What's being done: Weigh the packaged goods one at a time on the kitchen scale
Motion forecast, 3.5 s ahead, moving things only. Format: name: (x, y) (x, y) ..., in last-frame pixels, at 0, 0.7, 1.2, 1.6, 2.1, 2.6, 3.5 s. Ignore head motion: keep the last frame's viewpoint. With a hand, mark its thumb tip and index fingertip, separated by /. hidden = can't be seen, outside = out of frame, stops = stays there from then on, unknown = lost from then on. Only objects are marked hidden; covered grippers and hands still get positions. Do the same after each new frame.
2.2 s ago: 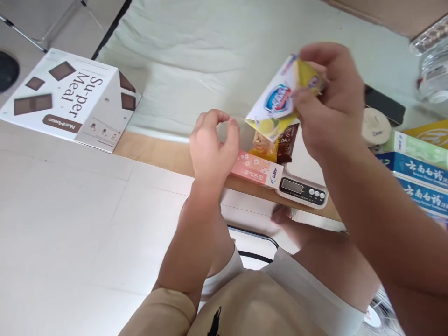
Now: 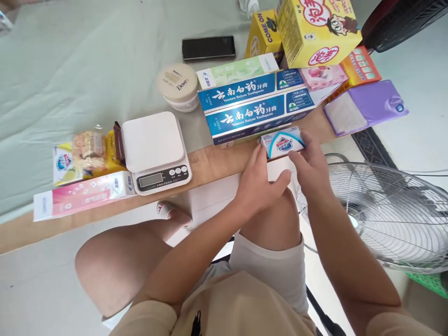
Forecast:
blue and white Safeguard soap box: (283, 144) (110, 171) (108, 153) (114, 150) outside outside (39, 180)
left hand: (287, 169)/(275, 145) (114, 165)/(108, 156) (132, 167)/(116, 154) (148, 162)/(135, 148) (44, 164)/outside (31, 183)/(18, 179) (35, 187)/(41, 181)
right hand: (287, 152)/(297, 134) (132, 147)/(136, 132) (140, 129)/(137, 128) (151, 125)/(149, 128) (138, 128)/(132, 128) (50, 222)/(41, 224) (59, 222)/(58, 221)

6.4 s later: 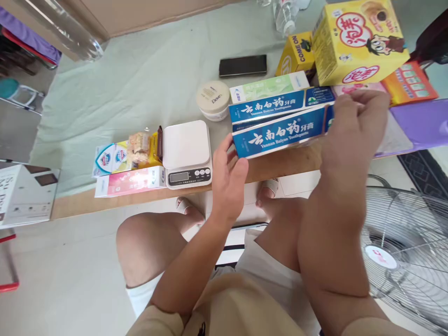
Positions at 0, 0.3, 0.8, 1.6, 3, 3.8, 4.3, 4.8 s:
blue Yunnan Baiyao toothpaste box: (281, 133) (226, 157) (156, 152) (177, 142) hidden (169, 148) (179, 143) (186, 140)
left hand: (245, 151)/(236, 134) (204, 195)/(196, 192) (170, 172)/(170, 169) (190, 203)/(185, 189) (195, 211)/(176, 193) (174, 203)/(184, 199) (146, 203)/(154, 212) (116, 192)/(117, 198)
right hand: (343, 96)/(345, 97) (269, 104)/(260, 107) (171, 154)/(165, 144) (194, 157)/(189, 143) unknown

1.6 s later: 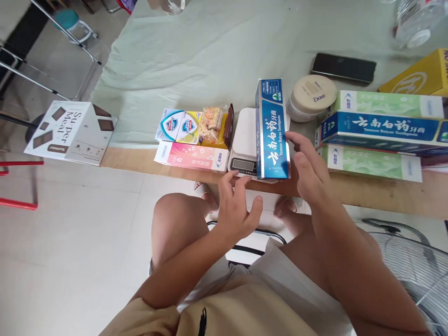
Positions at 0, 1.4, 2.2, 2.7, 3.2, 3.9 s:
blue Yunnan Baiyao toothpaste box: (273, 129) hidden (269, 133) (269, 130) (273, 129) (203, 75)
left hand: (258, 197)/(251, 180) (258, 207)/(251, 182) (249, 193)/(260, 192) (219, 183)/(228, 195) (199, 162)/(208, 170) (159, 111)/(156, 110)

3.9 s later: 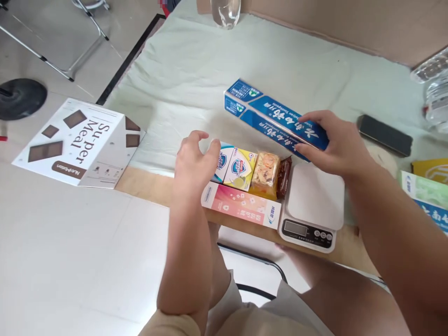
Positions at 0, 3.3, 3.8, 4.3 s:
blue Yunnan Baiyao toothpaste box: (275, 117) (257, 133) stops
blue Yunnan Baiyao toothpaste box: (433, 213) (437, 211) (339, 231) (333, 201)
left hand: (216, 142)/(210, 139) outside/(436, 204) outside/(347, 312) outside/(346, 292)
right hand: (297, 148)/(296, 123) outside (410, 217)/(398, 203) (356, 200)/(348, 187)

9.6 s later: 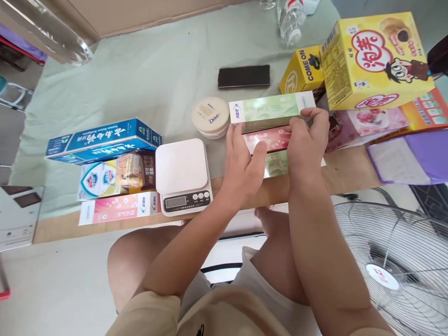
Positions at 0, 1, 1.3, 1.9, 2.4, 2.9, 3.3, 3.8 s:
light green toothpaste box: (272, 108) (230, 151) (173, 187) (165, 177) (165, 174) (169, 172) (119, 191) (79, 220)
left hand: (261, 140)/(246, 123) (218, 257)/(185, 195) (191, 282)/(161, 245) (175, 258)/(155, 225) (167, 189)/(164, 167) (166, 189)/(168, 169) (100, 182)/(88, 161) (44, 213)/(56, 229)

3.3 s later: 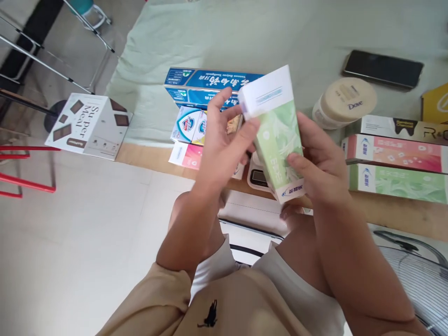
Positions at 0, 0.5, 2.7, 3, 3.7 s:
light green toothpaste box: (276, 135) (208, 148) (206, 157) (205, 156) (198, 152)
left hand: (258, 119)/(237, 93) (168, 131)/(170, 149) unknown
right hand: (283, 156)/(283, 116) (230, 181)/(237, 145) (238, 172)/(239, 157) (239, 172)/(239, 156) (355, 182)/(352, 163)

